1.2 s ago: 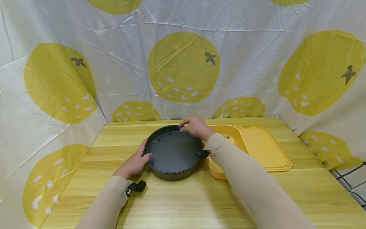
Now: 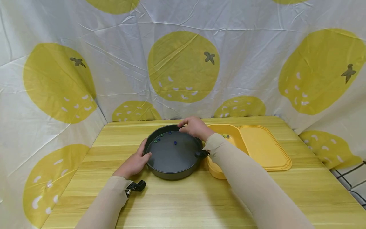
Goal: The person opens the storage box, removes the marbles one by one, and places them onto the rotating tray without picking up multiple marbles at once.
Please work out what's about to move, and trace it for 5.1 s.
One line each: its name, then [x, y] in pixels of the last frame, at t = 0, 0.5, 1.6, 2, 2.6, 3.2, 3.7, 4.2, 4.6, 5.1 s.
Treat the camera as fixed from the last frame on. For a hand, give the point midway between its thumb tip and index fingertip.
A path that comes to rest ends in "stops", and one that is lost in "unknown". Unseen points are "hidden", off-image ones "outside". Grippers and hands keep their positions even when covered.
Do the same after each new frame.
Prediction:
clear marble with blue swirl: hidden hidden hidden hidden [219, 136] [216, 136] [217, 136] [217, 136] [215, 135] [209, 127]
right hand: [182, 129] [193, 126] [221, 133] [222, 135] [223, 138] [220, 139] [220, 140] [220, 140] [218, 138] [211, 129]

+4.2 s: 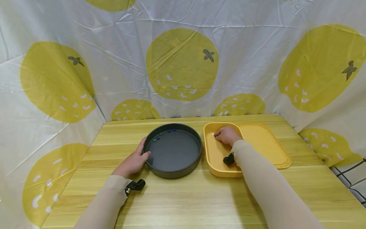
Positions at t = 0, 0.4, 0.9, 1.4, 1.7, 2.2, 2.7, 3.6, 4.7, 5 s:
clear marble with blue swirl: [215, 135] [214, 134] [207, 126] [185, 126] [180, 126] [178, 127] [182, 136] stops
right hand: [219, 138] [218, 137] [210, 127] [190, 128] [185, 128] [182, 129] [183, 129] [208, 116] [248, 143] [245, 148]

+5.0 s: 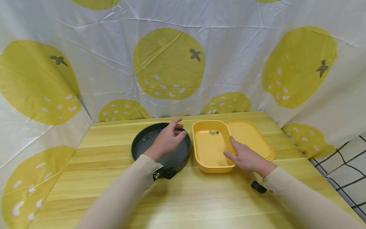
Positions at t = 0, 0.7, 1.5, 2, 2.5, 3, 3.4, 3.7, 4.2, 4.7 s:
clear marble with blue swirl: [217, 133] [217, 133] [217, 133] [222, 137] [223, 139] [224, 140] [224, 140] [225, 139] [223, 131] [193, 126]
left hand: [188, 125] [223, 129] [224, 139] [226, 138] [228, 141] [229, 143] [229, 143] [230, 141] [225, 133] [196, 128]

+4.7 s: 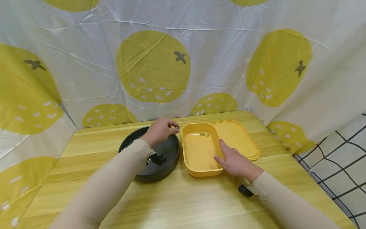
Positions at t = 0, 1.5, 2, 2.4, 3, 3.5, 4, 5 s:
clear marble with blue swirl: [177, 128] hidden [159, 135] stops
clear marble with yellow swirl: [201, 134] [201, 134] hidden hidden hidden [212, 141] stops
left hand: [183, 130] [176, 130] [209, 129] [214, 136] [215, 141] [217, 143] stops

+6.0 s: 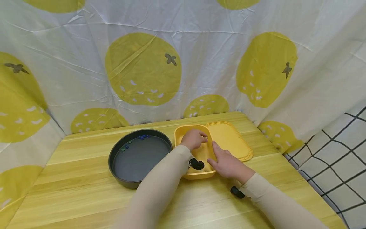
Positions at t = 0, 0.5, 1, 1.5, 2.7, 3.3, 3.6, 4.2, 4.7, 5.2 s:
clear marble with yellow swirl: [206, 139] [171, 132] [140, 139] hidden [156, 138] stops
clear marble with green swirl: hidden [196, 139] [196, 139] [196, 139] [196, 139] [203, 146] [207, 149] stops
left hand: [212, 139] [180, 131] [151, 138] [149, 138] [206, 145] [210, 150] stops

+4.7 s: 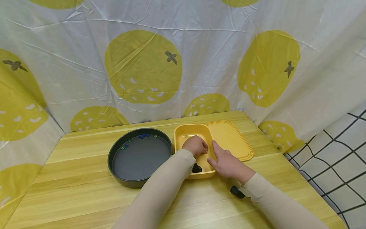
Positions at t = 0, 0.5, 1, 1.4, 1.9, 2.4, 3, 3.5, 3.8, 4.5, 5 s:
clear marble with green swirl: [206, 149] [206, 149] [206, 144] [193, 134] [160, 130] [144, 136] [150, 138] stops
left hand: [211, 152] [211, 152] [211, 146] [199, 135] [166, 130] [149, 136] [150, 134] [181, 128] [197, 128] [203, 135] [208, 145]

